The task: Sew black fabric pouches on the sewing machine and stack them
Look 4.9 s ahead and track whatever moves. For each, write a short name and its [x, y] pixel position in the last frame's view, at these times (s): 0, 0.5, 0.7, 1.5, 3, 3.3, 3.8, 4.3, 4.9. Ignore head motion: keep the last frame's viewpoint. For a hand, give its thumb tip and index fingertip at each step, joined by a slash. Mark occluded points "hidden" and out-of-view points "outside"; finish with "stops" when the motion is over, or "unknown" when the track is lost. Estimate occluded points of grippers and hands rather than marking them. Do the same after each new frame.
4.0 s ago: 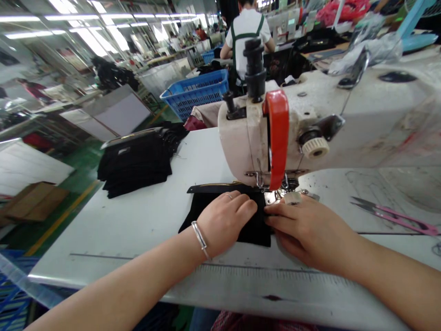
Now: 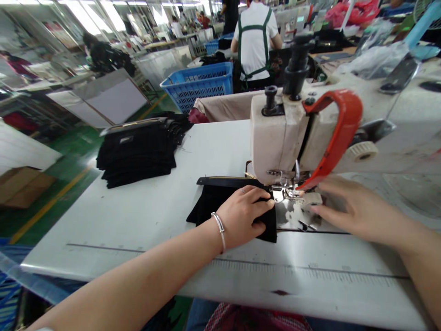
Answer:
black zippered fabric pouch: [236, 208] [236, 205] [236, 206] [234, 198] [237, 200] [236, 200] [236, 199] [236, 198] [235, 190]
metal swing-away seam guide: hidden [298, 212] [287, 195] stops
left hand: [262, 219]/[276, 206] [258, 207]/[271, 199] [260, 209]/[274, 202] [269, 213]/[276, 202] [269, 224]/[278, 224] [267, 220]/[277, 221] [269, 220]/[277, 221] [271, 225]/[277, 224] [265, 212]/[273, 214]

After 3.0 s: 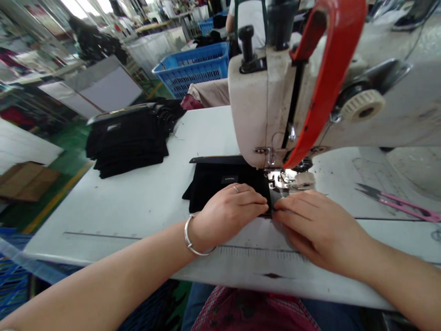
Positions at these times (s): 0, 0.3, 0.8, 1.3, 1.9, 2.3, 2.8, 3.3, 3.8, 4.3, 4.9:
black zippered fabric pouch: [229, 187] [228, 187] [228, 186] [228, 185] [228, 177] [227, 167] [227, 164] [222, 169] [255, 243] [247, 237] [247, 234]
left hand: [262, 211]/[272, 210] [260, 206]/[270, 208] [261, 206]/[270, 207] [263, 211]/[271, 210] [258, 199]/[267, 201] [258, 181]/[264, 183] [259, 173]/[263, 180] [256, 177]/[262, 181] [261, 193]/[272, 189] [249, 199]/[268, 190] [252, 232]/[270, 199]
right hand: [288, 226]/[274, 220] [289, 229]/[273, 220] [285, 228]/[271, 219] [287, 229]/[269, 219] [280, 215]/[267, 203] [280, 200]/[270, 188] [278, 197]/[270, 186] [279, 202]/[270, 192] [281, 213]/[268, 207] [284, 217]/[273, 215] [293, 227]/[274, 223]

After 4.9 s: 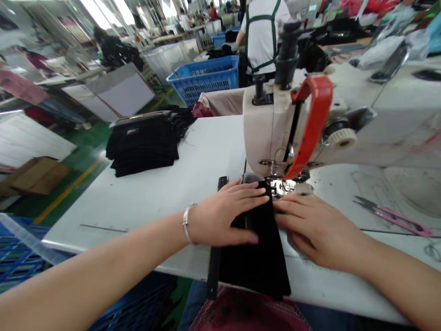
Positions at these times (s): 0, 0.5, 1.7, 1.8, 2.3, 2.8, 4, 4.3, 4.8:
black zippered fabric pouch: [249, 237] [243, 231] [245, 227] [245, 226] [248, 223] [249, 228] stops
left hand: [254, 236]/[272, 205] [225, 265]/[249, 249] [233, 263]/[252, 248] [237, 260]/[254, 246] [266, 274]/[270, 266] [271, 284]/[285, 283] [270, 285]/[281, 285] [269, 285]/[280, 286] [278, 289]/[283, 289]
right hand: [293, 234]/[275, 229] [283, 280]/[263, 264] [287, 225]/[265, 212] [285, 223]/[265, 209] [291, 290]/[282, 282] [292, 302]/[281, 292] [296, 305]/[286, 295] [296, 302]/[285, 293] [292, 294]/[289, 288]

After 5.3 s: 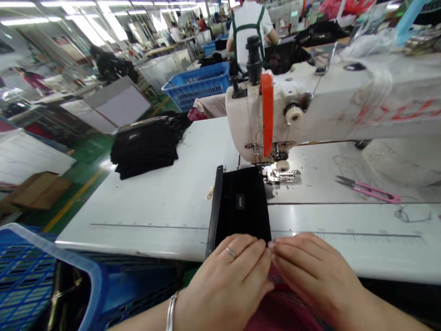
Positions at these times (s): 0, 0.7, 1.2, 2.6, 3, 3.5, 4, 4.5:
black zippered fabric pouch: [240, 208] [237, 187] [236, 169] hidden [229, 208] [228, 198] [228, 197] [228, 181]
left hand: [268, 279]/[274, 257] [253, 233]/[263, 230] [253, 204]/[261, 204] unknown
right hand: [283, 269]/[270, 260] [276, 236]/[262, 233] [270, 210]/[261, 204] [272, 194]/[264, 186] [281, 202]/[262, 199] [280, 198]/[267, 194] [278, 202]/[264, 200] [279, 194]/[264, 184]

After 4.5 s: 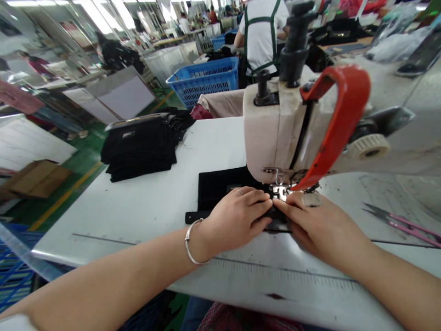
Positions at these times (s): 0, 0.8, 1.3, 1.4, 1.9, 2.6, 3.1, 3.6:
black zippered fabric pouch: [233, 196] [237, 181] [235, 187] [236, 187] [234, 186] [235, 178] stops
left hand: [272, 218]/[275, 205] [267, 211]/[271, 204] [270, 211]/[274, 211] [269, 212]/[274, 213] [270, 210]/[274, 213] [271, 198]/[272, 201] stops
right hand: [293, 217]/[275, 203] [290, 214]/[299, 221] [289, 210]/[285, 211] [288, 210]/[285, 208] [282, 212]/[278, 212] [288, 204]/[282, 204] [289, 201]/[281, 201] [287, 201]/[281, 200]

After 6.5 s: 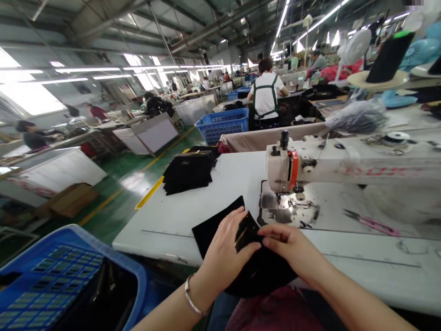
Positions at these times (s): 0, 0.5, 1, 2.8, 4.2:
black zippered fabric pouch: [245, 250] [283, 288] [289, 291] [236, 214] [249, 222]
left hand: [254, 247]/[252, 234] [285, 278]/[277, 252] [284, 267]/[272, 251] [255, 200]/[264, 198] unknown
right hand: [259, 238]/[255, 232] [295, 267]/[307, 275] [302, 270]/[313, 280] unknown

